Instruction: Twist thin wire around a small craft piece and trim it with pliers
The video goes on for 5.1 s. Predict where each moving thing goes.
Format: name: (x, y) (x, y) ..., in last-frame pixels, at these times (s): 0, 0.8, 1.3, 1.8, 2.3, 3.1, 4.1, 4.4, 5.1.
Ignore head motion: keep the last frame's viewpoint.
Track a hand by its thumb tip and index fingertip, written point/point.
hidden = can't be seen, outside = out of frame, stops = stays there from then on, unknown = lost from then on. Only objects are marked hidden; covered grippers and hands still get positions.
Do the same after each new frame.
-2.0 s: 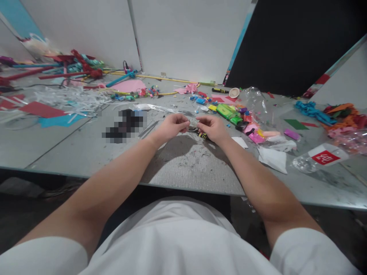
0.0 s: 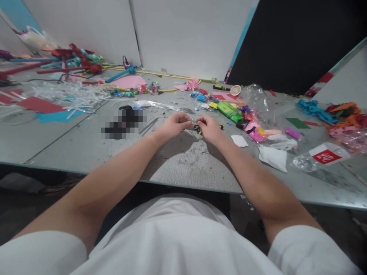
left hand: (192, 123)/(190, 123) (191, 118)/(188, 121) (193, 119)/(190, 122) (192, 115)/(187, 119) (188, 115)/(184, 117) (192, 115)/(187, 118) (196, 129)/(184, 125) (195, 127)/(185, 123) (194, 124)/(188, 121)
right hand: (194, 121)/(195, 123) (190, 123)/(192, 126) (190, 127)/(193, 128) (191, 125)/(194, 123) (190, 124)/(194, 127) (190, 121)/(196, 127) (190, 118)/(197, 126) (189, 119)/(195, 123) (191, 122)/(193, 119)

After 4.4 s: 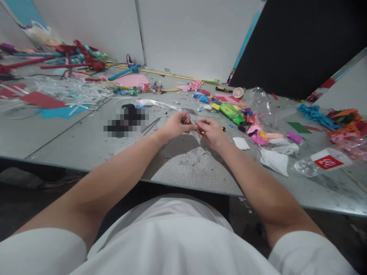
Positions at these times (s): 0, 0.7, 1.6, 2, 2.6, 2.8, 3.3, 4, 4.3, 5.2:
left hand: (198, 127)/(188, 124) (197, 125)/(191, 122) (194, 123)/(193, 126) (193, 124)/(193, 125) (193, 120)/(192, 122) (192, 119)/(191, 121) (195, 120)/(192, 122) (197, 124)/(195, 125) (195, 120)/(191, 122) (196, 124)/(194, 126)
right hand: (193, 120)/(197, 123) (193, 122)/(195, 120) (193, 126)/(194, 125) (193, 128)/(193, 129) (191, 126)/(196, 127) (189, 132)/(194, 126) (195, 124)/(196, 129) (195, 124)/(197, 130) (195, 121)/(198, 123) (196, 130)/(193, 129)

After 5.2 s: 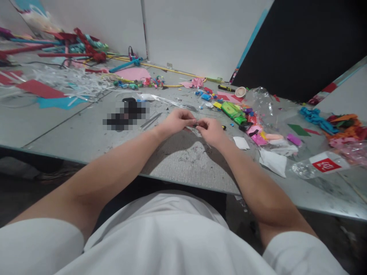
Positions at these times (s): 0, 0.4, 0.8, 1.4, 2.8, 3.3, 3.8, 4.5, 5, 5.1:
right hand: (196, 127)/(193, 126) (193, 128)/(195, 130) (192, 132)/(200, 129) (195, 124)/(200, 131) (194, 120)/(199, 118) (192, 122)/(194, 119) (191, 127)/(193, 129) (193, 129)/(199, 131) (194, 124)/(199, 129) (195, 124)/(199, 129)

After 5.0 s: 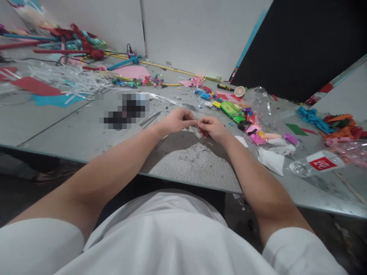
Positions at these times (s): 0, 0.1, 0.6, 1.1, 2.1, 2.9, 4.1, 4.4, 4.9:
small silver wire craft piece: (197, 124) (198, 125) (197, 122) (195, 119) (197, 123) (195, 123) (188, 115) (177, 106) (176, 102)
yellow and black needle-nose pliers: (206, 127) (206, 127) (206, 127) (206, 127) hidden hidden (209, 129) (209, 121) (211, 112)
left hand: (196, 123)/(193, 125) (197, 124)/(195, 125) (197, 120)/(193, 122) (194, 117)/(190, 120) (199, 119)/(196, 123) (199, 127)/(200, 130) (194, 117)/(192, 117) (187, 107)/(183, 107) (187, 105)/(182, 104)
right hand: (194, 123)/(198, 128) (194, 123)/(199, 128) (195, 120)/(199, 124) (192, 121)/(198, 119) (195, 122)/(197, 123) (198, 124)/(197, 128) (212, 138)/(211, 130) (211, 129)/(209, 121) (205, 117)/(209, 125)

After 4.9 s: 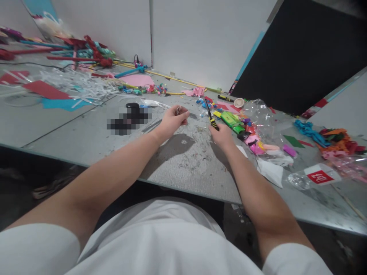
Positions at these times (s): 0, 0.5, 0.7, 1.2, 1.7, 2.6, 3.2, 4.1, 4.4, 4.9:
yellow and black needle-nose pliers: (213, 122) (200, 128) (197, 127) (206, 127) (202, 129) (203, 128) (207, 124) (206, 127) stops
right hand: (207, 126)/(211, 134) (195, 133)/(196, 134) (194, 138)/(196, 137) (199, 128)/(202, 122) (197, 132)/(200, 130) (204, 133)/(204, 129) (207, 130)/(208, 126) (206, 133)/(206, 126) stops

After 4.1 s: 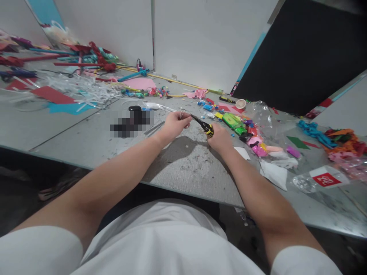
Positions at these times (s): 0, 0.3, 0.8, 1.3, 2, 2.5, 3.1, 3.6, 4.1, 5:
small silver wire craft piece: (183, 115) (183, 115) (184, 115) (187, 117) (182, 120) (184, 125) (183, 126) (183, 124) (183, 125) (186, 121)
left hand: (192, 118)/(189, 119) (191, 119)/(189, 119) (192, 117)/(190, 119) (192, 110)/(189, 118) (188, 119)/(192, 115) (190, 123)/(194, 119) (191, 124)/(195, 122) (191, 122)/(194, 119) (191, 124)/(194, 120) (189, 117)/(191, 115)
right hand: (208, 134)/(208, 127) (210, 134)/(209, 128) (210, 134)/(209, 128) (212, 134)/(210, 123) (213, 133)/(210, 121) (213, 135)/(206, 124) (213, 136)/(206, 126) (214, 135)/(207, 125) (214, 136)/(206, 127) (201, 139)/(210, 134)

